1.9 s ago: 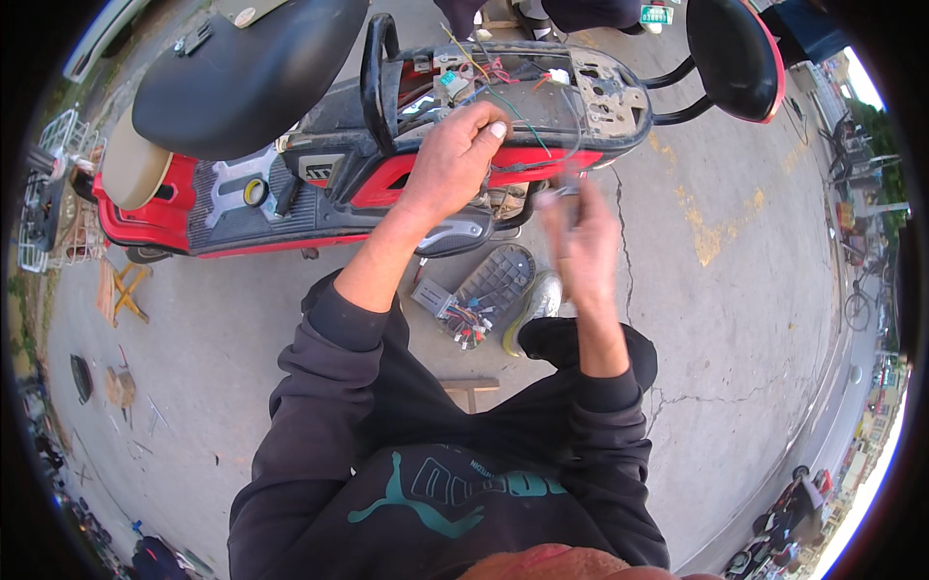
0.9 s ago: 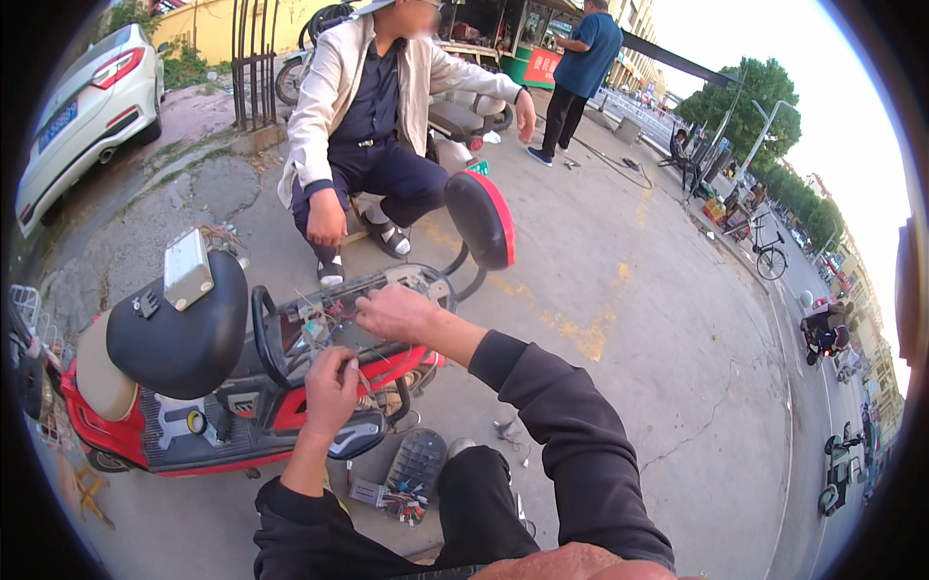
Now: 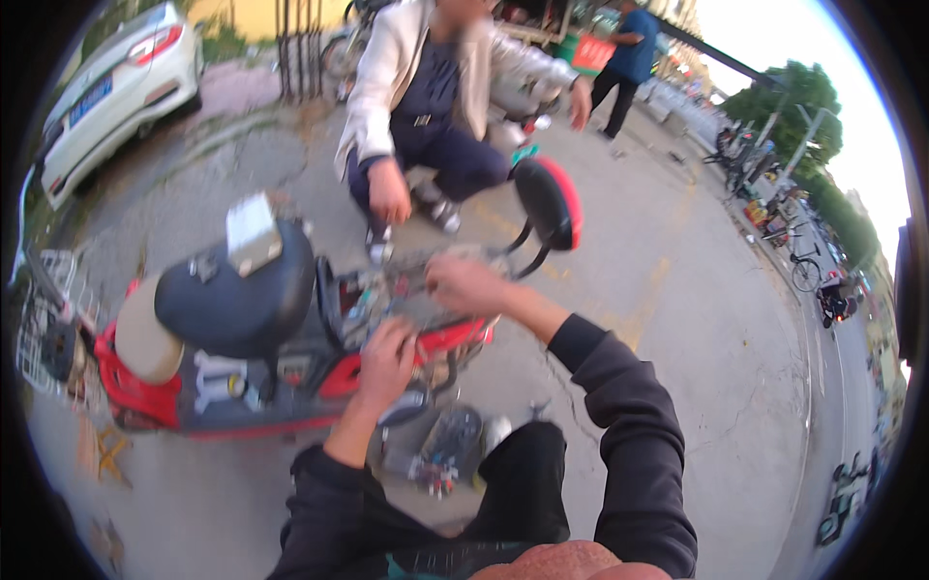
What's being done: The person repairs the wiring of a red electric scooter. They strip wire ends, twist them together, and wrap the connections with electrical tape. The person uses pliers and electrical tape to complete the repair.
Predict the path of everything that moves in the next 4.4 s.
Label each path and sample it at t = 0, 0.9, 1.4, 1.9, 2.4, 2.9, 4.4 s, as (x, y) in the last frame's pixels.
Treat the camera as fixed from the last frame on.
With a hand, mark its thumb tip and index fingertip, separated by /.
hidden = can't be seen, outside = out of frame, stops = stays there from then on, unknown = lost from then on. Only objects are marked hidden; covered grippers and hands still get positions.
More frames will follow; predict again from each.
wire bundle with white connector: (417, 331) (423, 311) (426, 315) (426, 312) (426, 312) (427, 316) (430, 305)
left hand: (411, 335)/(412, 328) (418, 318)/(419, 314) (419, 318)/(421, 313) (422, 313)/(418, 309) (423, 313)/(422, 308) stops
right hand: (439, 293)/(435, 288) (427, 289)/(423, 282) (438, 309)/(439, 305) (435, 313)/(435, 308) (434, 309)/(434, 302) (434, 311)/(430, 305) (433, 300)/(440, 300)

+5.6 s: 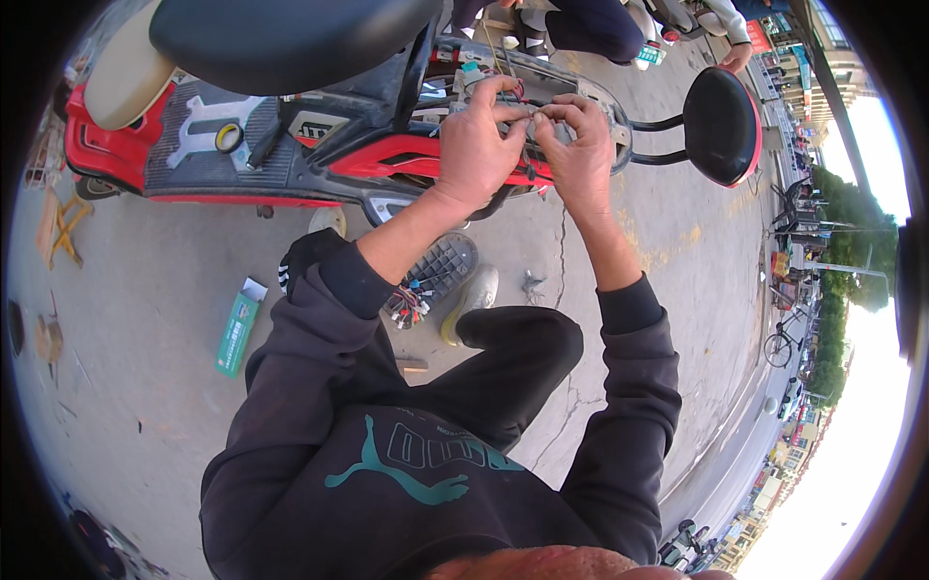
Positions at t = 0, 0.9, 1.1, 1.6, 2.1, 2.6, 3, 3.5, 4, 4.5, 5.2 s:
wire bundle with white connector: (530, 119) (532, 127) (532, 127) (542, 129) (542, 113) (541, 115) (543, 108) (528, 103) (526, 89) (508, 79) (516, 83)
left hand: (524, 120)/(512, 87) (526, 132)/(528, 90) (526, 131)/(526, 99) (540, 120)/(541, 148) (540, 103)/(553, 104) (541, 108)/(550, 103) (541, 101)/(549, 97) (520, 106)/(529, 99) (513, 94)/(519, 89) (497, 85)/(502, 76) (507, 88)/(512, 80)
right hand: (539, 120)/(545, 113) (554, 142)/(545, 126) (553, 148)/(550, 136) (544, 162)/(543, 154) (546, 117)/(553, 120) (551, 109)/(542, 115) (557, 128)/(566, 103) (527, 131)/(531, 116) (533, 121)/(541, 118) (507, 115)/(526, 111) (508, 120)/(518, 109)

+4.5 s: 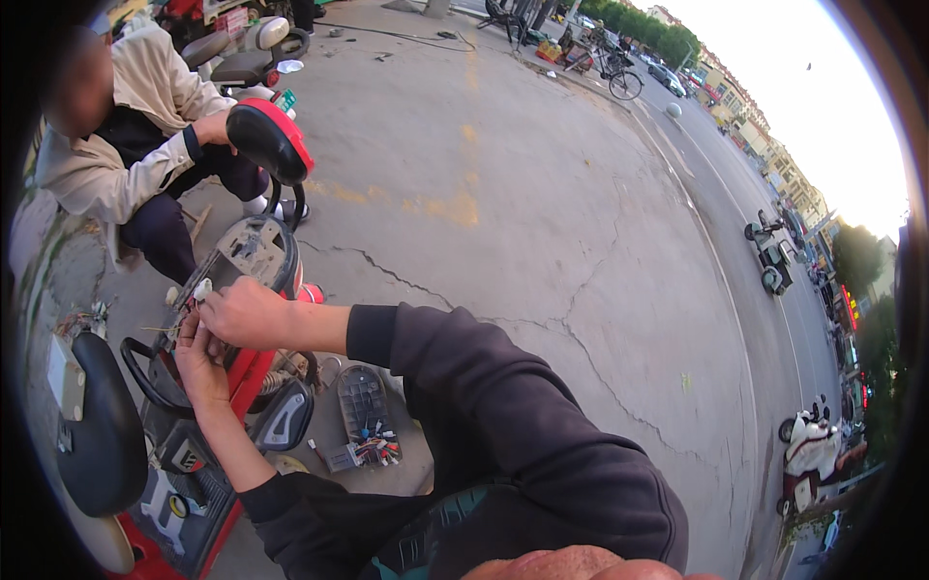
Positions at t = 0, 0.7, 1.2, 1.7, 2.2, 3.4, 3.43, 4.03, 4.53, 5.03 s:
wire bundle with white connector: (199, 310) (199, 310) (217, 307) (207, 310) (205, 312) (207, 314) (203, 315) (203, 319) (211, 316) (221, 307)
left hand: (204, 317)/(200, 307) (203, 317)/(202, 305) (234, 316)/(232, 298) (230, 315)/(230, 302) (210, 332)/(208, 320) (200, 331)/(197, 320) (199, 332)/(196, 321) (198, 336)/(193, 322) (212, 326)/(210, 314) (214, 329)/(212, 310)
right hand: (221, 330)/(223, 313) (221, 335)/(215, 323) (245, 295)/(236, 284) (250, 311)/(233, 300) (233, 342)/(232, 326) (216, 330)/(224, 326) (215, 329)/(223, 326) (210, 330)/(219, 326) (216, 325)/(221, 324) (223, 317)/(228, 316)

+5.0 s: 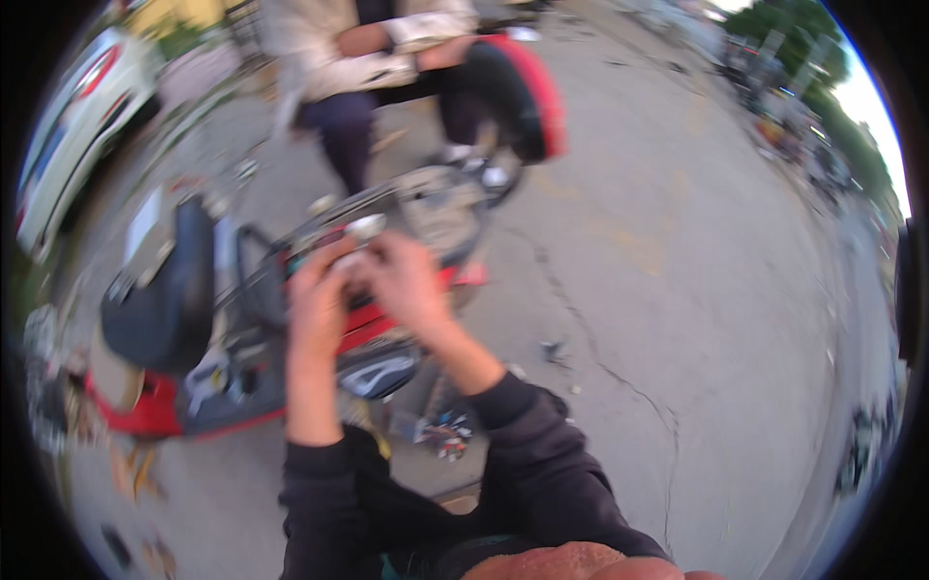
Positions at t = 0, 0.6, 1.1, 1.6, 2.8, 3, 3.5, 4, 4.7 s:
black tape roll with yellow core: (216, 381) (216, 381) (216, 381) (216, 381) (216, 394) (219, 437) (291, 485) (319, 468) (278, 403)
wire bundle with white connector: (359, 249) (346, 253) (358, 248) (377, 249) (380, 245) (386, 235) (354, 264) stops
left hand: (341, 264)/(347, 242) (339, 269)/(343, 241) (342, 261)/(356, 239) (363, 313)/(354, 288) (224, 400)/(218, 398) (228, 441)/(228, 435) (313, 505)/(300, 485) (347, 480)/(329, 467) (305, 436)/(279, 417)
right hand: (356, 259)/(362, 259) (346, 257)/(347, 254) (359, 255)/(361, 252) (378, 218)/(379, 215) (365, 234)/(363, 244) (386, 221)/(380, 228) (360, 493)/(350, 460) (353, 467)/(360, 466) (433, 437)/(442, 444)

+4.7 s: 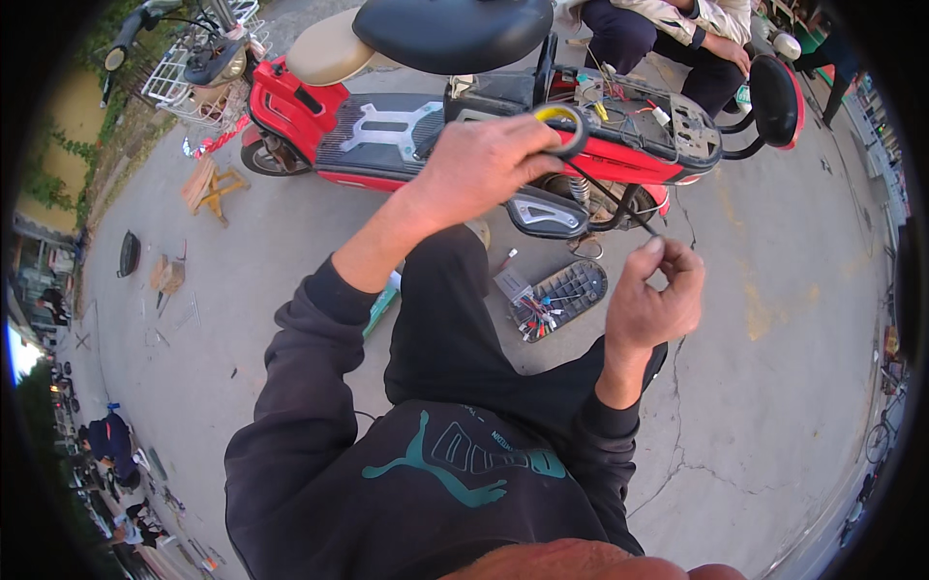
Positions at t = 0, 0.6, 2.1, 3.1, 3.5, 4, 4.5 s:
black tape roll with yellow core: (559, 130) (578, 117) (397, 137) (402, 130) stops
strip of black electrical tape: (615, 202) (579, 168) (592, 278) (566, 294) (574, 352) (573, 277) (663, 169)
left hand: (555, 167)/(552, 138) (550, 159)/(561, 140) (410, 140)/(405, 139) (544, 289)/(593, 253) (551, 346)/(567, 331) (569, 280)/(552, 272) (616, 129)/(609, 123)
right hand: (650, 236)/(659, 241) (575, 171)/(582, 141) (594, 280)/(596, 264) (573, 282)/(553, 248) (572, 339)/(535, 296) (568, 293)/(557, 279) (669, 170)/(657, 176)

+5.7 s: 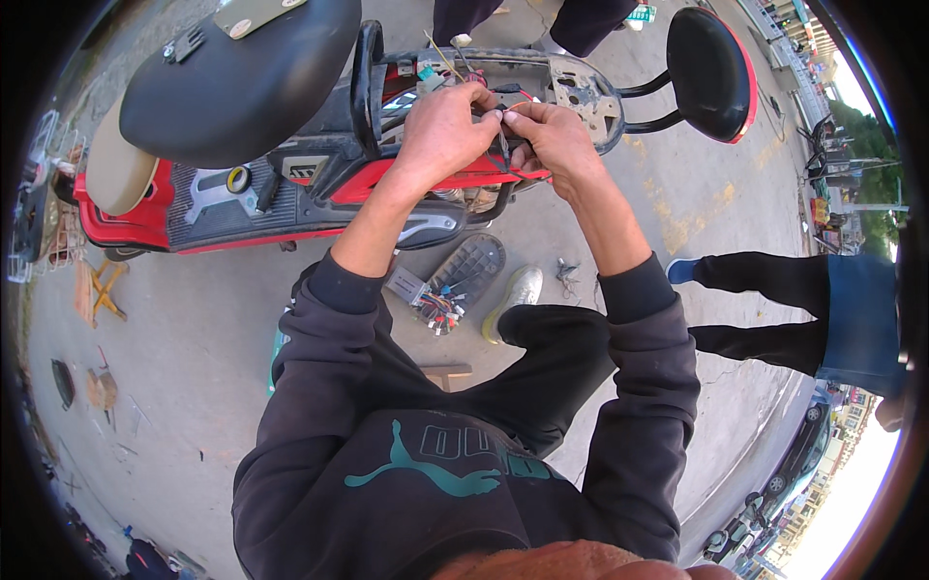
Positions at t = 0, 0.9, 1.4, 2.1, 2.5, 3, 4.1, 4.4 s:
left hand: (496, 113)/(485, 102) (501, 114)/(499, 106) (508, 110)/(501, 106) (498, 121)/(487, 92) (498, 117)/(483, 96) (504, 122)/(491, 95) (502, 107)/(501, 103) (504, 103)/(505, 102)
right hand: (508, 114)/(500, 121) (510, 118)/(501, 123) (521, 129)/(520, 128) (519, 102)/(510, 115) (515, 115)/(506, 115) (524, 120)/(521, 112) (518, 111)/(518, 106) (514, 98)/(513, 111)

